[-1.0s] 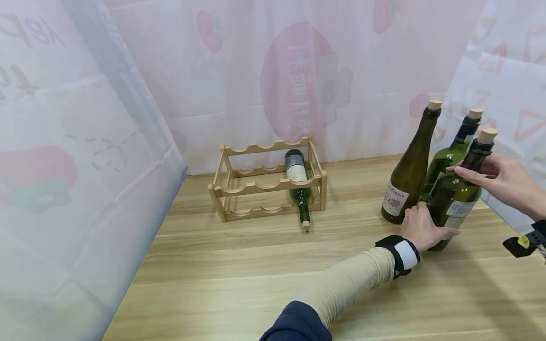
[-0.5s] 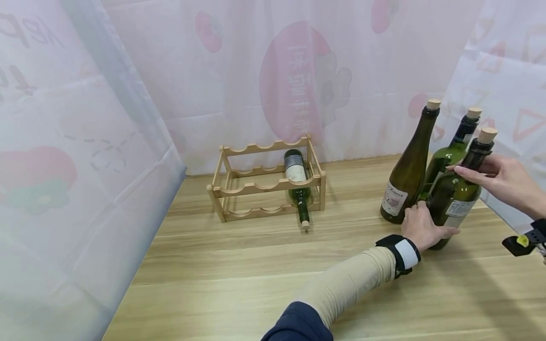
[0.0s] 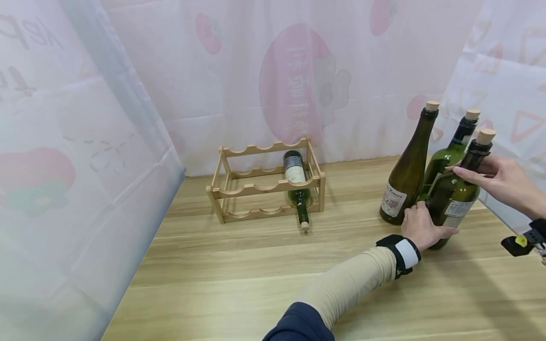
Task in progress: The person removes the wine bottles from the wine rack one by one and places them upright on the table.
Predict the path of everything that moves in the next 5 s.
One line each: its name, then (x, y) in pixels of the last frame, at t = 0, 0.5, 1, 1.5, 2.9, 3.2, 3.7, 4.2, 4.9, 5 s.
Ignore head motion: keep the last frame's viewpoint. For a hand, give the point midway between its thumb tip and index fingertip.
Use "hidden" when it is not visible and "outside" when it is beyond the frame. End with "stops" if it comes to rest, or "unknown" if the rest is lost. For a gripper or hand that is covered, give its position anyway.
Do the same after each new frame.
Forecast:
left hand: (432, 217) (433, 217) (433, 217) (429, 219) (364, 201) (353, 199) (339, 198) (330, 197) (317, 199) (317, 199)
right hand: (448, 169) (447, 170) (453, 172) (463, 185) (395, 186) (384, 183) (369, 183) (361, 181) (348, 180) (345, 180)

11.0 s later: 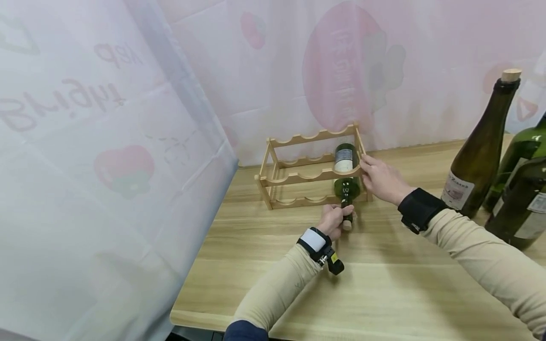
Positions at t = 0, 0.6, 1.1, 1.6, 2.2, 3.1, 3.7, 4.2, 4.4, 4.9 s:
green wine bottle with cork and gray-white label: (346, 180) (344, 185) (342, 192) (339, 195) (336, 199) (342, 201) (339, 195) (342, 189) (343, 186) (346, 184)
left hand: (344, 207) (342, 214) (338, 222) (329, 223) (320, 212) (323, 207) (330, 198) stops
right hand: (353, 168) (340, 198) (327, 209) (319, 214) (317, 208) (327, 213) (329, 194) (332, 178) (332, 173) (334, 166)

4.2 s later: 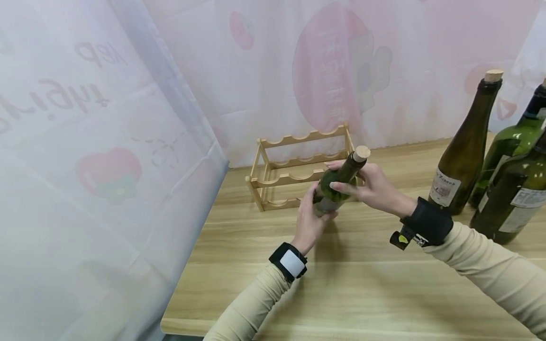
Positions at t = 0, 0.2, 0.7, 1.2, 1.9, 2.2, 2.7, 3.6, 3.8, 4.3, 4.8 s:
green wine bottle with cork and gray-white label: (334, 189) (334, 186) (337, 184) (344, 183) (352, 181) (355, 181) (360, 180) (368, 179) (370, 178) (376, 176) (383, 174)
left hand: (321, 197) (322, 197) (324, 198) (331, 198) (339, 196) (342, 196) (346, 195) (353, 195) (355, 195) (360, 194) (366, 194)
right hand: (324, 178) (323, 173) (326, 166) (333, 163) (342, 160) (344, 159) (348, 157) (357, 156) (359, 155) (365, 153) (371, 151)

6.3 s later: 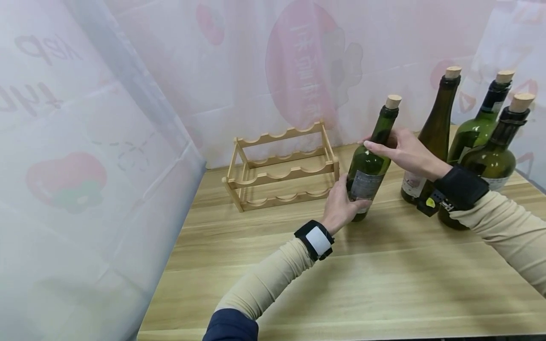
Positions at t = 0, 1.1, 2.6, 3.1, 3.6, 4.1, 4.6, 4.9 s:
green wine bottle with cork and gray-white label: (370, 168) (378, 165) (393, 166) (404, 167) (415, 167) (426, 168) (433, 170) (433, 173)
left hand: (355, 189) (364, 187) (380, 187) (391, 187) (403, 188) (412, 188) (418, 190) (419, 191)
right hand: (357, 144) (367, 140) (383, 140) (394, 140) (404, 137) (414, 137) (421, 137) (424, 140)

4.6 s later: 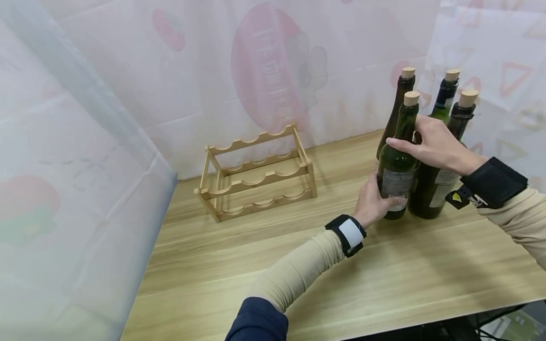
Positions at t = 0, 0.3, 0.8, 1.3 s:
right hand: (385, 135) (387, 138) (388, 140) (398, 150)

